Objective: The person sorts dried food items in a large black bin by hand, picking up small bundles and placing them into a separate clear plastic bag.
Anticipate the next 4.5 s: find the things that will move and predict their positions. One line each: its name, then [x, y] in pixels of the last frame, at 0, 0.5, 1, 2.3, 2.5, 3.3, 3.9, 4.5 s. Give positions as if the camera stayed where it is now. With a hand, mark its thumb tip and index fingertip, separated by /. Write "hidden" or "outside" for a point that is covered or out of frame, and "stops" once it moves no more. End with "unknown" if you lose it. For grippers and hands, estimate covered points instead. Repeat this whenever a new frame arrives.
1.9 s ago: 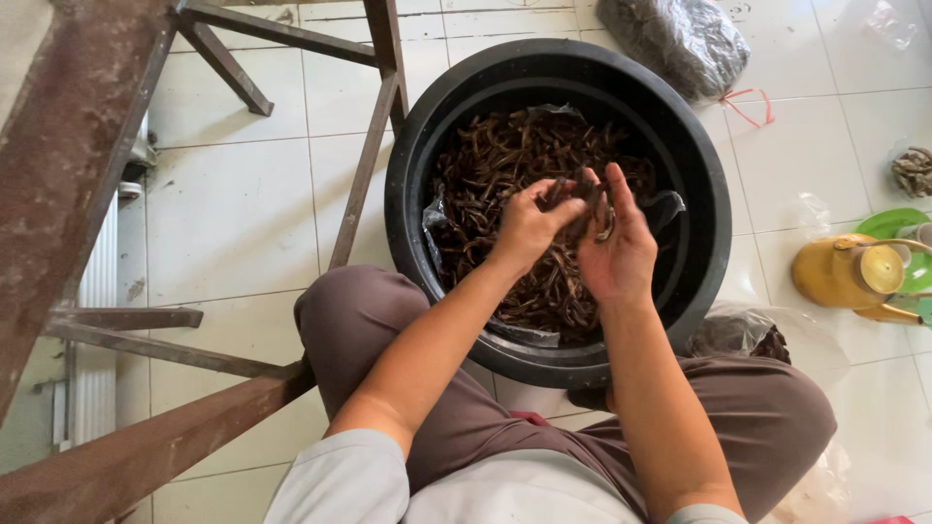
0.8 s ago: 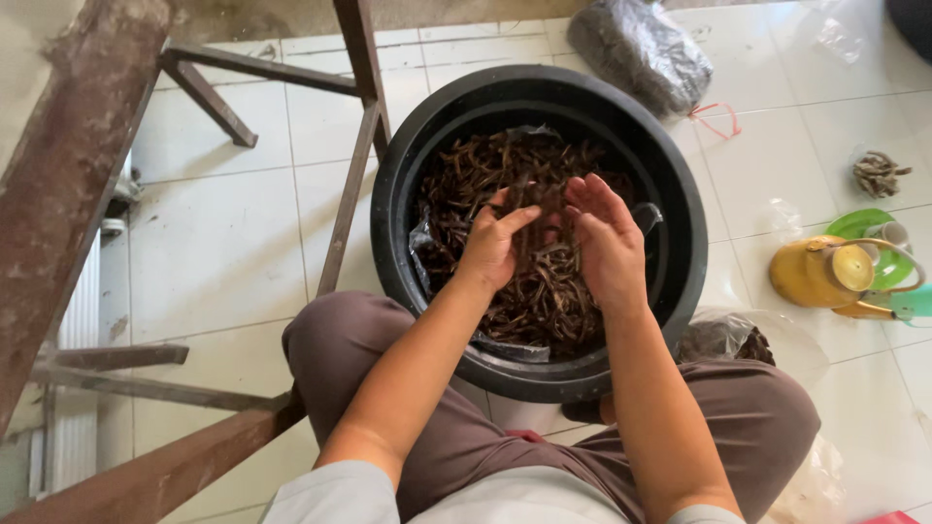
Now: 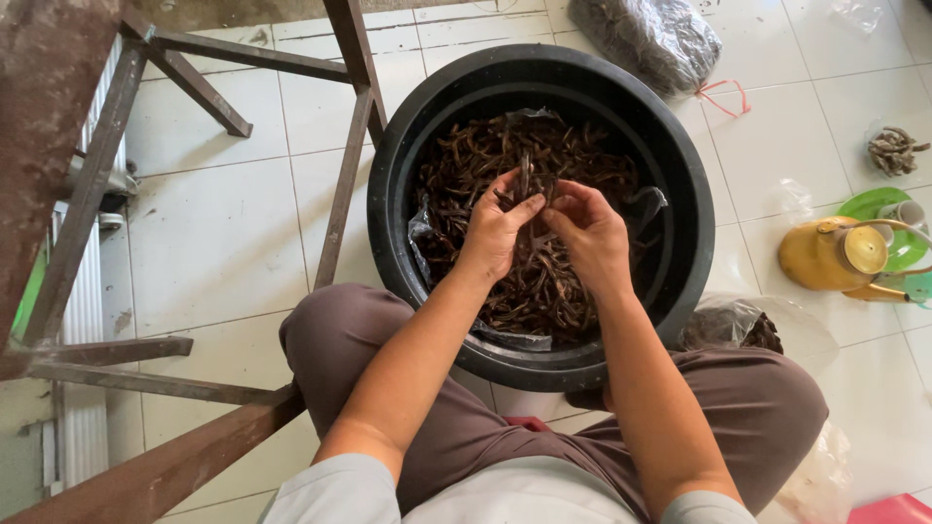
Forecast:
small handful of dried brown strips: [526, 189] [495, 195] [494, 205] [555, 218] [568, 216] [538, 219] hidden hidden
left hand: [539, 196]/[533, 169] [513, 199]/[499, 173] [504, 203]/[494, 182] [548, 210]/[551, 203] [536, 200]/[539, 199] [514, 205]/[516, 196] [479, 206]/[466, 196] [467, 197]/[460, 192]
right hand: [548, 215]/[556, 186] [597, 204]/[594, 184] [710, 292]/[685, 283] [566, 231]/[574, 215] [596, 225]/[602, 205] [558, 231]/[559, 210] [737, 345]/[755, 339] [692, 330]/[741, 346]

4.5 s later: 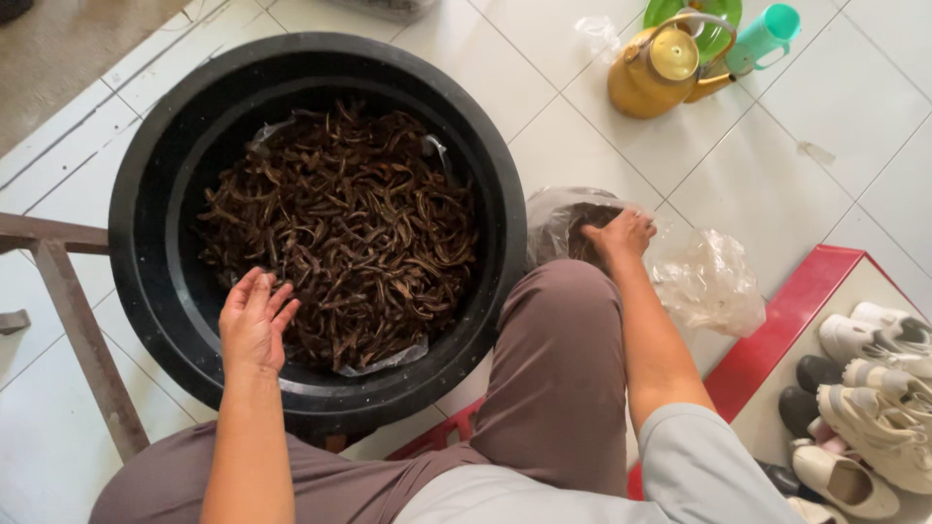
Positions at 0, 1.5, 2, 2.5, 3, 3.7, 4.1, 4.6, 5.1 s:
large bundle of dried brown strips: hidden hidden [598, 228] [653, 204] [456, 195] [385, 209] [378, 212] [392, 206] [392, 204]
left hand: [263, 277]/[261, 269] [255, 269]/[255, 259] [250, 268]/[252, 258] [230, 274]/[231, 262] [431, 260]/[414, 211] [329, 242]/[339, 232] [334, 240]/[330, 224] [276, 216]/[249, 182] [236, 202]/[258, 202]
right hand: [579, 227]/[629, 212] [582, 231]/[627, 225] [582, 249]/[600, 227] [650, 187]/[661, 185] [452, 180]/[452, 170] [364, 242]/[353, 212] [355, 242]/[346, 215] [365, 222]/[367, 204] [363, 224]/[361, 212]

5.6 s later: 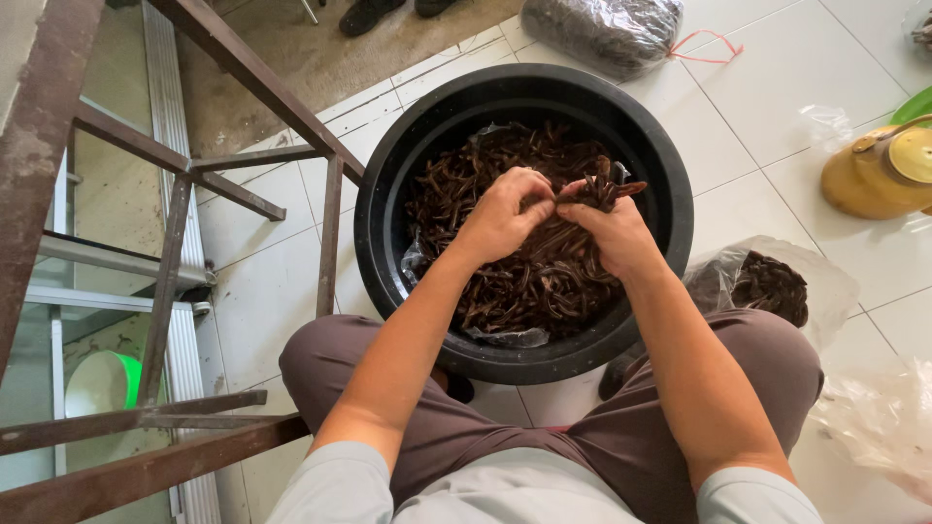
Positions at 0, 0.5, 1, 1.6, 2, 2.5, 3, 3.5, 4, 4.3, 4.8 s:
left hand: [550, 208]/[548, 197] [532, 193]/[538, 178] [555, 219]/[556, 200] [552, 205]/[550, 198] [556, 217]/[552, 207] [497, 189]/[502, 148] [548, 208]/[546, 195] [515, 193]/[512, 173] [492, 173]/[494, 168] [531, 198]/[530, 191] [512, 199]/[516, 192]
right hand: [567, 208]/[568, 192] [576, 197]/[577, 181] [580, 192]/[582, 180] [569, 204]/[572, 189] [566, 215]/[567, 193] [578, 207]/[580, 179] [556, 220]/[559, 192] [573, 205]/[577, 182] [576, 207]/[579, 187] [556, 206]/[560, 187] [560, 206]/[563, 197]

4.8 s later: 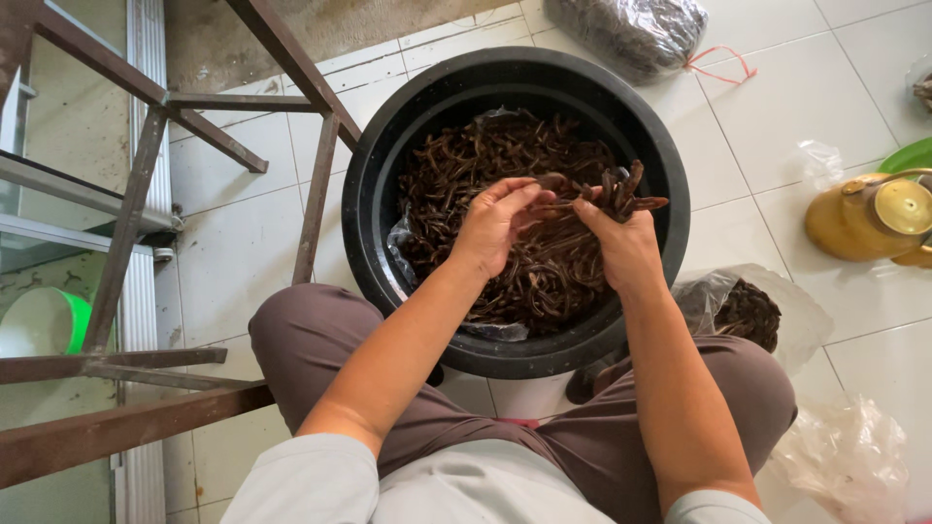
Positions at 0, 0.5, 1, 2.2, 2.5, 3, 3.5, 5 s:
large bundle of dried brown strips: [615, 198] [628, 193] [653, 197] [654, 205] [650, 197] [621, 198] [585, 200] [567, 217]
left hand: [531, 189]/[537, 184] [576, 219]/[577, 199] [538, 172]/[547, 162] [587, 179]/[598, 159] [589, 167]/[589, 155] [563, 178]/[559, 158] [558, 195]/[551, 166] [547, 214]/[540, 214]
right hand: [580, 205]/[584, 196] [595, 205]/[595, 189] [616, 205]/[620, 187] [649, 192]/[653, 175] [618, 197]/[621, 178] [598, 195]/[593, 192] [551, 215]/[549, 200] [538, 230]/[538, 214]

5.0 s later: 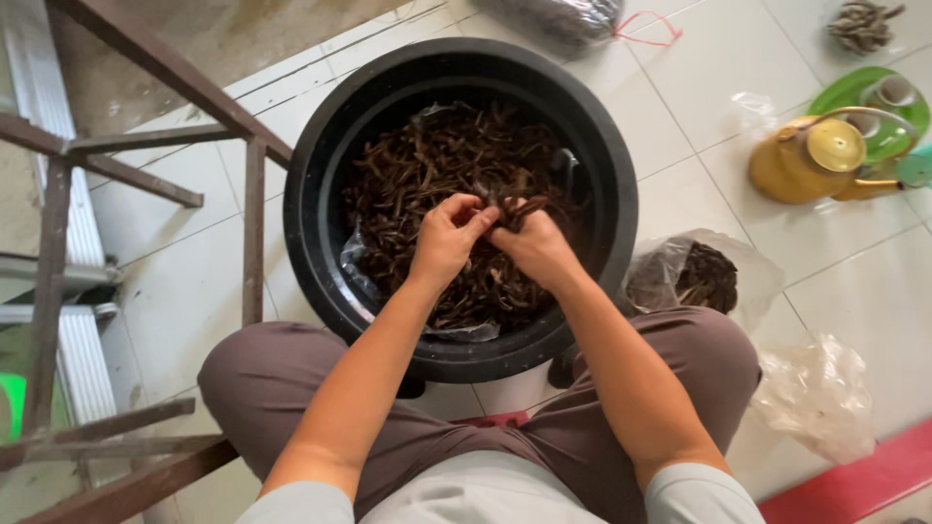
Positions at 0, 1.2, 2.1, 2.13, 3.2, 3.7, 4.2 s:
large bundle of dried brown strips: [513, 213] [558, 184] [527, 200] [532, 196] [544, 199] [518, 170] [532, 191]
left hand: [492, 212]/[486, 213] [464, 225]/[439, 209] [491, 233]/[484, 218] [488, 230]/[478, 216] [462, 233]/[459, 204] [474, 218]/[473, 190] [440, 233]/[439, 221]
right hand: [485, 232]/[483, 214] [531, 187]/[527, 178] [491, 217]/[499, 204] [495, 213]/[504, 200] [516, 198]/[511, 182] [505, 171]/[493, 145] [505, 238]/[502, 201]

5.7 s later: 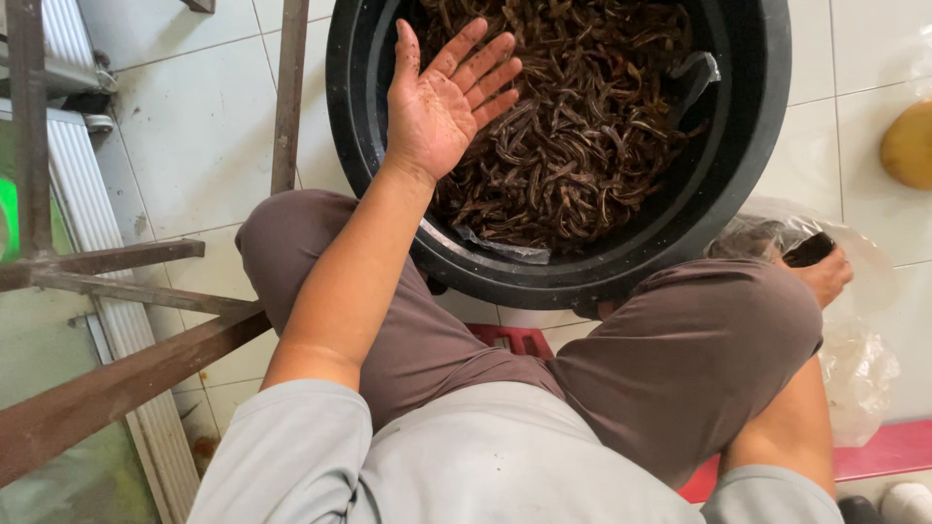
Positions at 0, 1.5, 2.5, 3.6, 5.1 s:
bundle of long dried brown strips: [808, 250] [788, 271] outside [639, 113] [589, 124]
left hand: [397, 34]/[484, 20] [425, 50]/[519, 39] [481, 62]/[540, 65] [524, 84]/[525, 80] [568, 149]/[574, 93]
right hand: [738, 287]/[761, 279] [736, 270]/[760, 262] outside [641, 129]/[646, 105] [602, 132]/[599, 113]

